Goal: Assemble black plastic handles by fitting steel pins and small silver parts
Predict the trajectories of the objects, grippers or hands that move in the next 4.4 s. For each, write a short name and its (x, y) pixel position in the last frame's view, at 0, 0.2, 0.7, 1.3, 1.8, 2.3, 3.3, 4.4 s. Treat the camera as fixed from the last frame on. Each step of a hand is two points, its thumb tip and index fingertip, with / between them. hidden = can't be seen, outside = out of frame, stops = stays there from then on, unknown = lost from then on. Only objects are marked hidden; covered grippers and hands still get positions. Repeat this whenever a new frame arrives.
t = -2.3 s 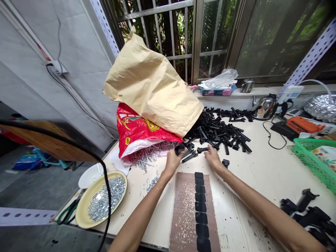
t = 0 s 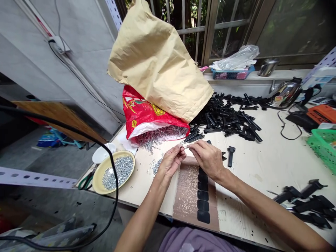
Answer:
black plastic handle: (214, 154) (216, 154) (216, 154) (221, 159) (223, 158) (225, 156) (226, 157) (220, 160)
left hand: (181, 146)/(181, 148) (183, 147)/(182, 148) (185, 147)/(185, 148) (189, 150)/(190, 150) (191, 150)/(191, 152) (191, 151)/(191, 153) (190, 149)/(190, 150) (193, 148)/(192, 150)
right hand: (191, 149)/(189, 148) (192, 149)/(191, 148) (195, 150)/(194, 152) (197, 153)/(198, 154) (199, 153)/(198, 154) (200, 154)/(199, 154) (203, 154)/(201, 156) (200, 154)/(197, 152)

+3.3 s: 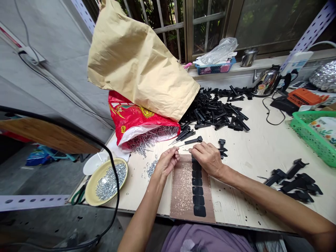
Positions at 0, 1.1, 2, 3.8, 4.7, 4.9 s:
black plastic handle: (213, 151) (208, 155) (208, 158) hidden (226, 161) (224, 159)
left hand: (179, 148)/(180, 149) (181, 147)/(181, 149) (179, 146)/(179, 149) (163, 174)/(169, 176) (190, 166)/(188, 156) (189, 165)/(187, 156)
right hand: (192, 152)/(191, 153) (189, 151)/(186, 150) (186, 152)/(181, 147) unknown

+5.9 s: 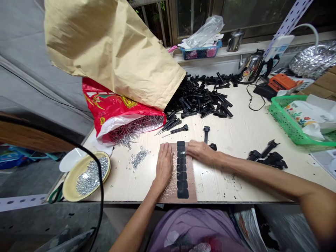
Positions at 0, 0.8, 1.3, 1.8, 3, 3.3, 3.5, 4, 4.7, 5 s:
black plastic handle: (206, 148) (204, 153) (220, 153) (251, 150) stops
black plastic handle: (180, 130) (180, 130) (180, 130) (180, 130) (178, 128) (178, 132) (178, 140) (183, 154) (190, 157) (191, 158)
left hand: (173, 154)/(172, 145) (172, 154)/(172, 145) (173, 154)/(171, 144) (172, 154)/(172, 144) (145, 159)/(148, 155) (151, 159)/(154, 158) (151, 155)/(153, 156) (153, 153)/(156, 151) (160, 153)/(163, 151) (162, 153)/(164, 152)
right hand: (187, 152)/(188, 154) (185, 160)/(186, 161) (208, 151)/(205, 153) (210, 141)/(208, 143) (165, 135)/(166, 135) (169, 133)/(168, 134) (170, 140)/(165, 139) (166, 153)/(163, 151) (170, 154)/(171, 152) (171, 154)/(173, 154)

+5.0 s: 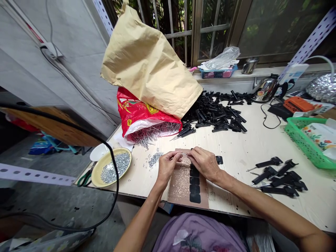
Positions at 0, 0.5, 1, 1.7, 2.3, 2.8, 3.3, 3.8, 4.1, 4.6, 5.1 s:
black plastic handle: (210, 158) (207, 161) (218, 156) (220, 167) (219, 169) (251, 159) stops
black plastic handle: hidden hidden hidden hidden hidden hidden hidden (193, 136) (191, 144) (205, 150) (210, 153)
left hand: (181, 154)/(182, 153) (183, 156)/(184, 156) (185, 156)/(183, 148) (182, 155)/(183, 151) (182, 155)/(183, 151) (182, 155)/(184, 151) (155, 153)/(157, 151) (157, 149)/(159, 151) (166, 144)/(167, 145) (178, 144)/(178, 144) (182, 147)/(181, 145)
right hand: (189, 156)/(190, 156) (189, 159)/(188, 157) (202, 152)/(200, 152) (202, 164)/(199, 168) (201, 167)/(200, 170) (217, 158)/(222, 160) (181, 138)/(180, 138) (184, 138)/(183, 139) (184, 142)/(177, 138) (189, 146)/(182, 142) (190, 149)/(189, 149)

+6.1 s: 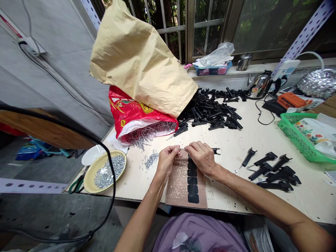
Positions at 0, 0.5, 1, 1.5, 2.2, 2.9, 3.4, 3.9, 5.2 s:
black plastic handle: (209, 150) (208, 152) (207, 154) (206, 155) (218, 154) (230, 148) (232, 145) (219, 154) (206, 157)
left hand: (181, 148)/(180, 147) (182, 148)/(181, 146) (182, 148)/(181, 146) (183, 149)/(183, 147) (181, 144)/(183, 143) (198, 125)/(198, 128) (202, 126)/(201, 129) (197, 141)/(196, 143) (180, 148)/(181, 147)
right hand: (188, 150)/(187, 151) (188, 149)/(188, 149) (188, 150)/(187, 150) (189, 150)/(189, 153) (206, 148)/(203, 149) (223, 145)/(220, 144) (225, 142)/(220, 137) (204, 148)/(198, 143) (190, 152)/(187, 151)

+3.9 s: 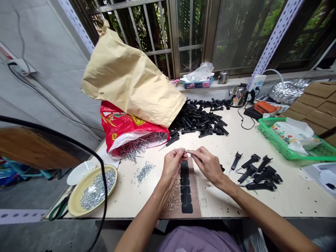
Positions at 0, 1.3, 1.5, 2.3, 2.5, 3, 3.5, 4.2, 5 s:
black plastic handle: (207, 160) (195, 164) (195, 164) (198, 168) (196, 169) (198, 169) (199, 164) (198, 168) (199, 170)
left hand: (185, 150)/(185, 151) (170, 158)/(172, 156) (170, 158)/(171, 157) (171, 161)/(173, 160) (171, 162)/(174, 161) (171, 162)/(173, 164) (171, 162)/(173, 166) (175, 163)/(175, 168) (177, 163)/(176, 169)
right hand: (193, 156)/(188, 151) (180, 161)/(178, 160) (179, 162)/(177, 161) (179, 165)/(179, 164) (179, 165)/(178, 164) (179, 166)/(178, 166) (179, 165)/(180, 166) (180, 166)/(181, 167) (182, 167)/(181, 167)

